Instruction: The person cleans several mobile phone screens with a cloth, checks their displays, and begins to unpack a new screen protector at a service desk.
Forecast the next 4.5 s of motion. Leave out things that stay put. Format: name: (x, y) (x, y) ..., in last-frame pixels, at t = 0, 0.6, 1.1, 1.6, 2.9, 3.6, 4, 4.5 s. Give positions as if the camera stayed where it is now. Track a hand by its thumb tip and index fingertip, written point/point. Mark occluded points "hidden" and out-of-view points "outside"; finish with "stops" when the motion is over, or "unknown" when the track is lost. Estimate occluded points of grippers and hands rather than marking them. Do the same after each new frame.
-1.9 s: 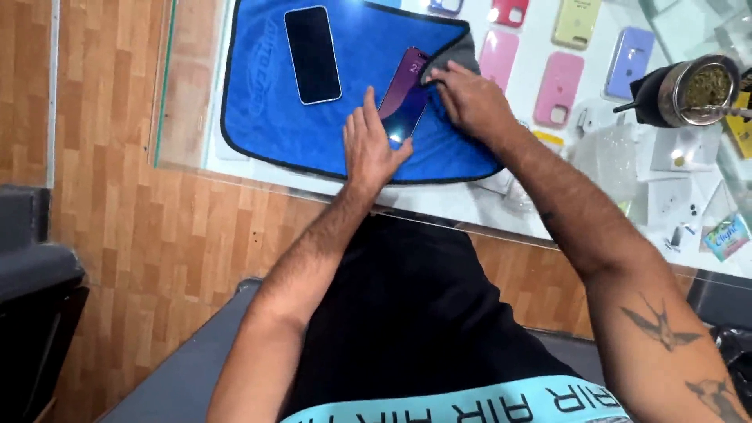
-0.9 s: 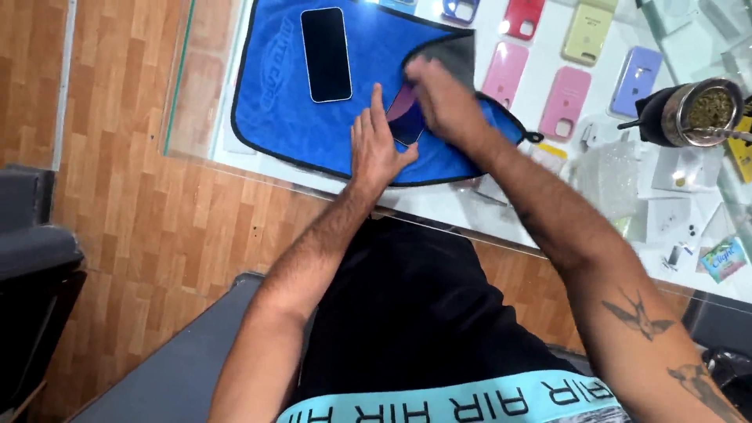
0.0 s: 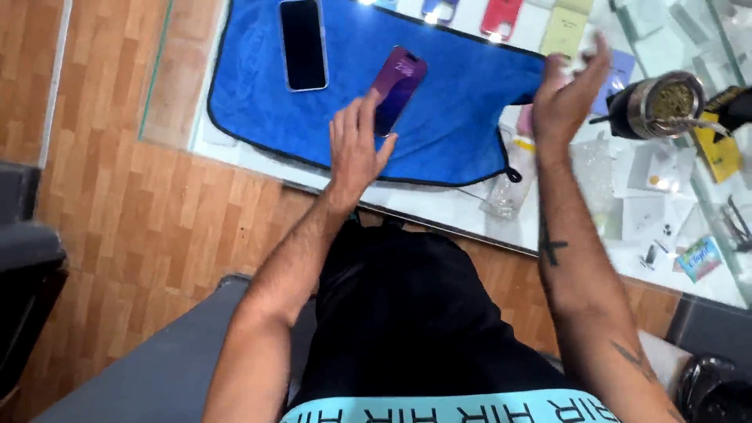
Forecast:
blue microfiber cloth: (362, 89) (381, 93) (382, 99) (381, 97) hidden hidden hidden hidden
left hand: (395, 134)/(373, 92) (454, 216)/(458, 195) (361, 182)/(357, 146) (401, 130)/(374, 67) (666, 403)/(691, 381) outside outside outside
right hand: (558, 56)/(598, 35) (493, 193)/(496, 181) (480, 177)/(485, 154) (488, 244)/(487, 233) (559, 393)/(563, 389) outside outside outside

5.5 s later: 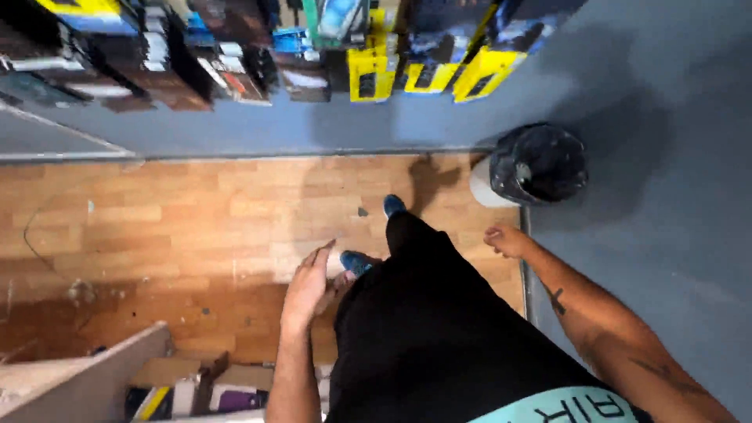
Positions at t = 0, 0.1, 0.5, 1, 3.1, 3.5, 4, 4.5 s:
black screen protector package: hidden hidden hidden hidden (240, 143) (278, 274) (428, 396) outside
left hand: (354, 276)/(336, 243) (345, 276)/(329, 243) (358, 253)/(345, 227) (291, 261)/(293, 262) (229, 104)/(213, 124) (256, 252)/(224, 256) (430, 402)/(376, 420) outside
right hand: (484, 240)/(486, 235) (487, 244)/(489, 239) (456, 220)/(451, 210) (473, 238)/(473, 230) (468, 227)/(465, 220) (383, 238)/(372, 225) (414, 328)/(394, 336) outside

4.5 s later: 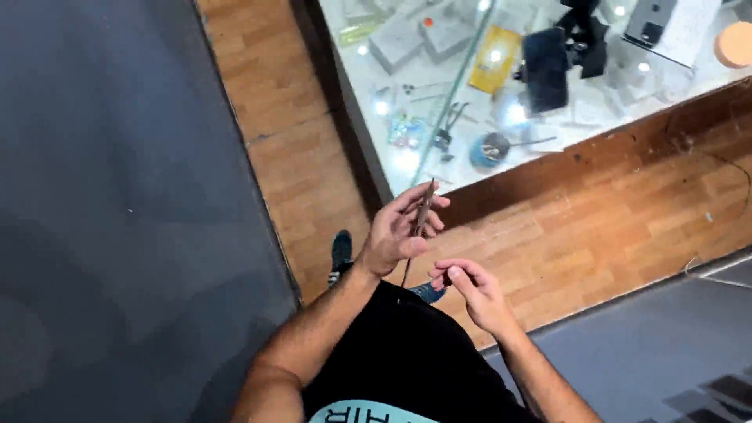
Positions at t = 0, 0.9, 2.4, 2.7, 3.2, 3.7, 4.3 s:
black screen protector package: (418, 233) outside outside outside outside outside outside
left hand: (424, 248)/(433, 183) (173, 16)/outside outside outside outside outside outside
right hand: (452, 268)/(436, 262) (197, 14)/outside outside outside outside outside outside

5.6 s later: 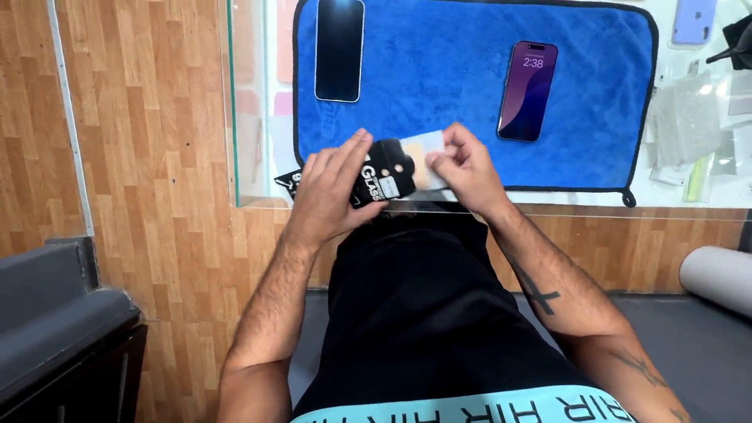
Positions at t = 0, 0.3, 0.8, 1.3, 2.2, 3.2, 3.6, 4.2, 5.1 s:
phone with lit purple screen: (528, 92) (528, 92) (528, 92) (528, 92) (532, 106) (507, 104) (484, 106) stops
black screen protector package: (353, 179) (358, 169) (376, 153) (391, 80) (381, 84) stops
screen protector in white and beige sleeve: (421, 161) (427, 144) (542, 126) (509, 198) (703, 183) (569, 98) (517, 104) (512, 98) (616, 110)
left hand: (382, 203)/(372, 134) (391, 191)/(368, 124) (414, 162)/(366, 84) (437, 69)/(409, 18) (507, 96)/(615, 62) (495, 131)/(497, 46) (488, 136)/(480, 58) (441, 133)/(435, 70) (443, 129)/(439, 74)
right hand: (431, 156)/(433, 151) (472, 138)/(477, 114) (579, 132)/(586, 116) (529, 222)/(532, 212) (687, 217)/(696, 168) (575, 91)/(586, 83) (522, 97)/(535, 103) (516, 98)/(533, 99) (619, 110)/(642, 111)

